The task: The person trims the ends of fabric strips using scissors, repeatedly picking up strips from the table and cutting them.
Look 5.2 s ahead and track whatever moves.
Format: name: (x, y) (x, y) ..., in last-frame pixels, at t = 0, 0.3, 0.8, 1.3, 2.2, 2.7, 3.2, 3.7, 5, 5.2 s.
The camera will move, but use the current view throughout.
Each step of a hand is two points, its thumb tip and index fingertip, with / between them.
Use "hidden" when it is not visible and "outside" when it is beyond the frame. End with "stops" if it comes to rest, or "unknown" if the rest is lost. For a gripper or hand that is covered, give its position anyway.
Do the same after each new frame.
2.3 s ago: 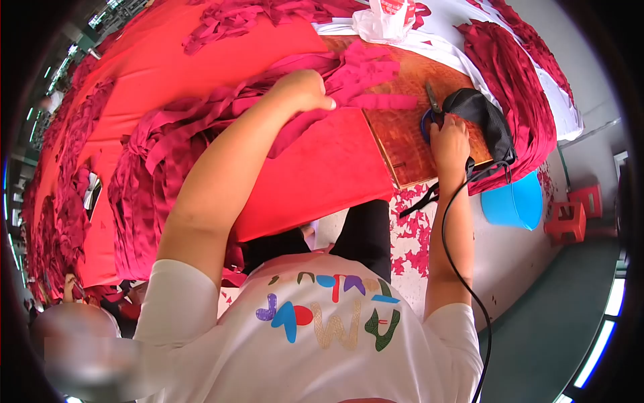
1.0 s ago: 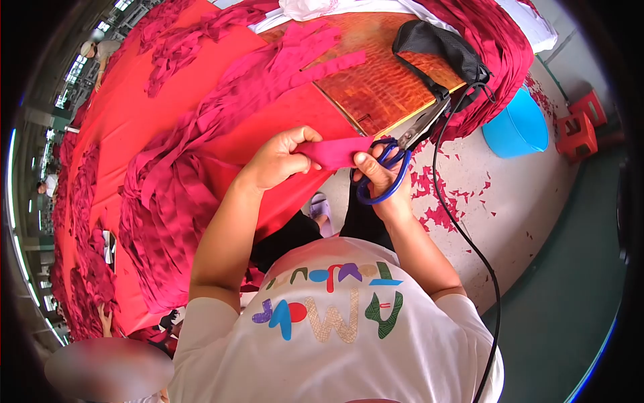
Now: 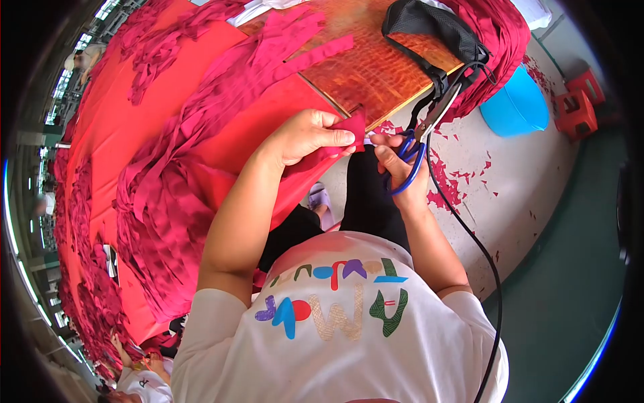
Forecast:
blue-handled scissors: (419, 137) (410, 115) (417, 118) (390, 70) (394, 44) (393, 45) (425, 83) (369, 173) (414, 131) (416, 128)
crimson fabric strip: (344, 131) (349, 137) (347, 144) (236, 231) hidden hidden hidden hidden hidden hidden
crimson fabric strip: hidden hidden hidden hidden hidden (228, 60) (181, 150) (308, 179) (356, 152) (363, 144)
left hand: (352, 137)/(355, 139) (357, 147)/(359, 145) (352, 153)/(354, 152) (315, 266)/(320, 257) (197, 83)/(188, 78) (223, 67)/(218, 66) (257, 123)/(253, 113) (289, 187)/(293, 178) (363, 166)/(361, 165) (364, 148)/(362, 150)
right hand: (380, 147)/(390, 141) (368, 124)/(383, 120) (379, 131)/(380, 136) (368, 87)/(367, 78) (389, 53)/(402, 56) (389, 55)/(402, 58) (390, 98)/(390, 107) (336, 194)/(345, 190) (375, 147)/(386, 139) (377, 144)/(388, 137)

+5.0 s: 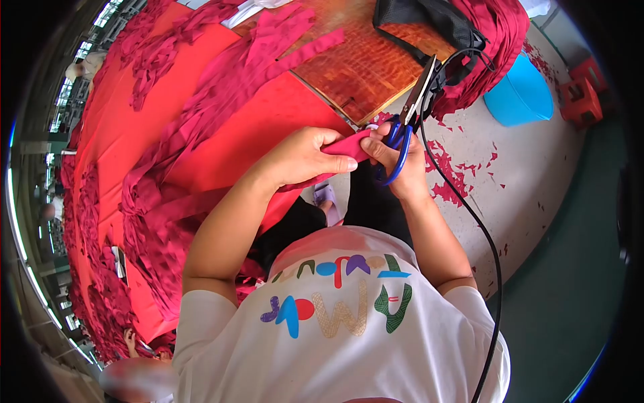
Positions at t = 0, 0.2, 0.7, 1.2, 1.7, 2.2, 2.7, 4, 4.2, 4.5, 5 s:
blue-handled scissors: (406, 123) (408, 120) (410, 119) (356, 79) (354, 74) (371, 78) (402, 94) (362, 153) stops
crimson fabric strip: (347, 147) (355, 139) (351, 135) (328, 140) (330, 135) stops
left hand: (354, 161)/(353, 160) (355, 143)/(355, 145) (353, 139)/(354, 142) (346, 119)/(343, 121) (349, 121)/(339, 118) (349, 119)/(342, 119) (349, 119)/(343, 117) (345, 112)/(345, 115) stops
right hand: (366, 141)/(378, 133) (368, 138)/(380, 131) (375, 135)/(386, 129) (358, 99)/(371, 87) (356, 100)/(369, 88) (357, 102)/(381, 93) (377, 98)/(389, 110) (350, 173)/(350, 176) (349, 179)/(354, 183) stops

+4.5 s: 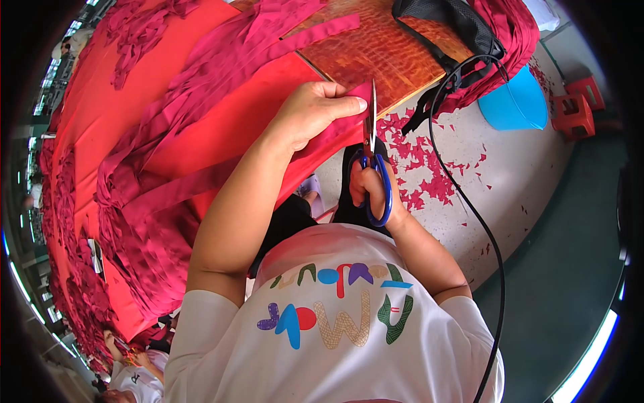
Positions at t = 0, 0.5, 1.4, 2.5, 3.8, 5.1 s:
left hand: (362, 103)/(363, 104) (362, 102)/(362, 104) (361, 106)/(359, 108) (362, 110)/(359, 112) (363, 116)/(363, 117) (364, 109)/(362, 112)
right hand: (356, 176)/(361, 183) (358, 176)/(361, 186) (351, 171)/(357, 183) (351, 169)/(352, 182) stops

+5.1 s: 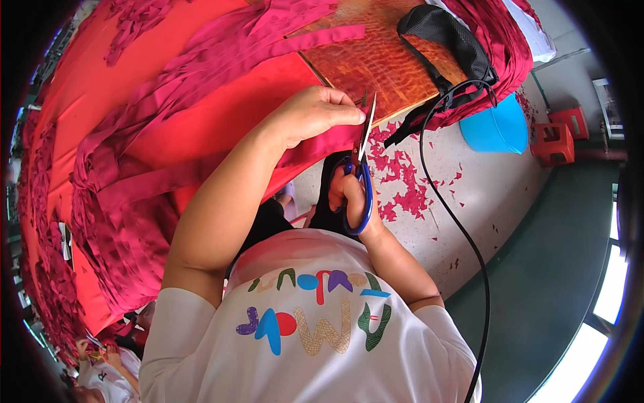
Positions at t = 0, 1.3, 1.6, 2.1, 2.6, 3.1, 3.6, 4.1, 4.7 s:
blue-handled scissors: (358, 163) (358, 162) (357, 160) (393, 158) (408, 77) (400, 37) (417, 35) (412, 87) (391, 86)
crimson fabric strip: (330, 139) (330, 140) (330, 141) (329, 141) (199, 180) (139, 213) hidden hidden hidden
crimson fabric strip: (334, 35) (334, 35) (334, 35) (334, 35) (334, 35) (334, 35) (324, 46) (357, 104) (332, 139)
left hand: (362, 117)/(358, 120) (363, 121)/(359, 126) (363, 120)/(359, 125) (362, 119)/(359, 125) (285, 216)/(284, 208) (208, 257)/(209, 241) (348, 46)/(336, 35) (359, 116)/(353, 96) (351, 124)/(343, 127)
right hand: (338, 179)/(337, 188) (339, 173)/(345, 188) (339, 170)/(344, 187) (367, 167)/(366, 170) (395, 84)/(417, 94) (394, 43)/(415, 55) (409, 44)/(420, 54) (377, 98)/(393, 99) (376, 106)/(397, 106)

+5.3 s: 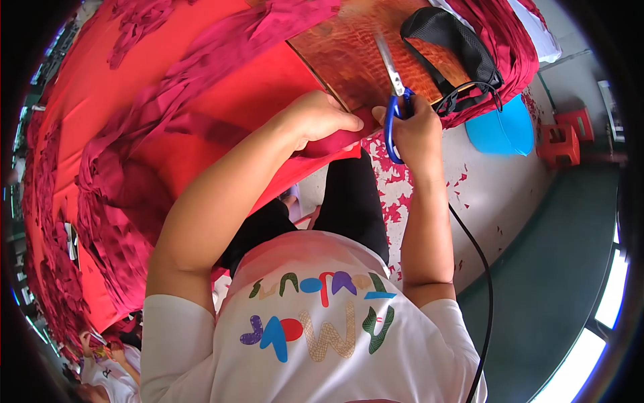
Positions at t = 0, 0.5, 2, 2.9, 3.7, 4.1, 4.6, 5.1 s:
blue-handled scissors: (399, 93) (400, 104) (367, 170) (362, 172) stops
right hand: (380, 111)/(400, 111) (371, 120)/(402, 127) (353, 193)/(347, 193) (348, 193)/(344, 203) (344, 196)/(342, 204) (343, 195)/(341, 205) (342, 191)/(344, 204) (345, 190)/(347, 206)

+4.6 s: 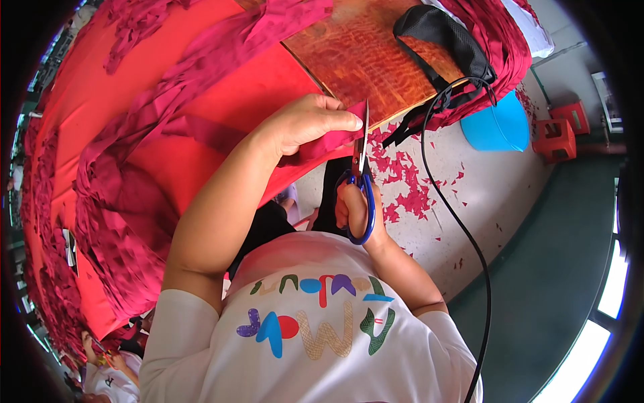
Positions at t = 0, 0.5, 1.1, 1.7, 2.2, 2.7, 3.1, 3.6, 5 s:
blue-handled scissors: (359, 171) (360, 171) (360, 169) (360, 169) (360, 169) (359, 169) (359, 167) (390, 161) (385, 53)
right hand: (340, 189)/(342, 201) (343, 188)/(345, 203) (341, 189)/(340, 202) (339, 188)/(339, 199) (339, 187)/(338, 196) (340, 185)/(338, 196) (340, 182)/(340, 194) (366, 172)/(366, 183) (383, 63)/(403, 67)

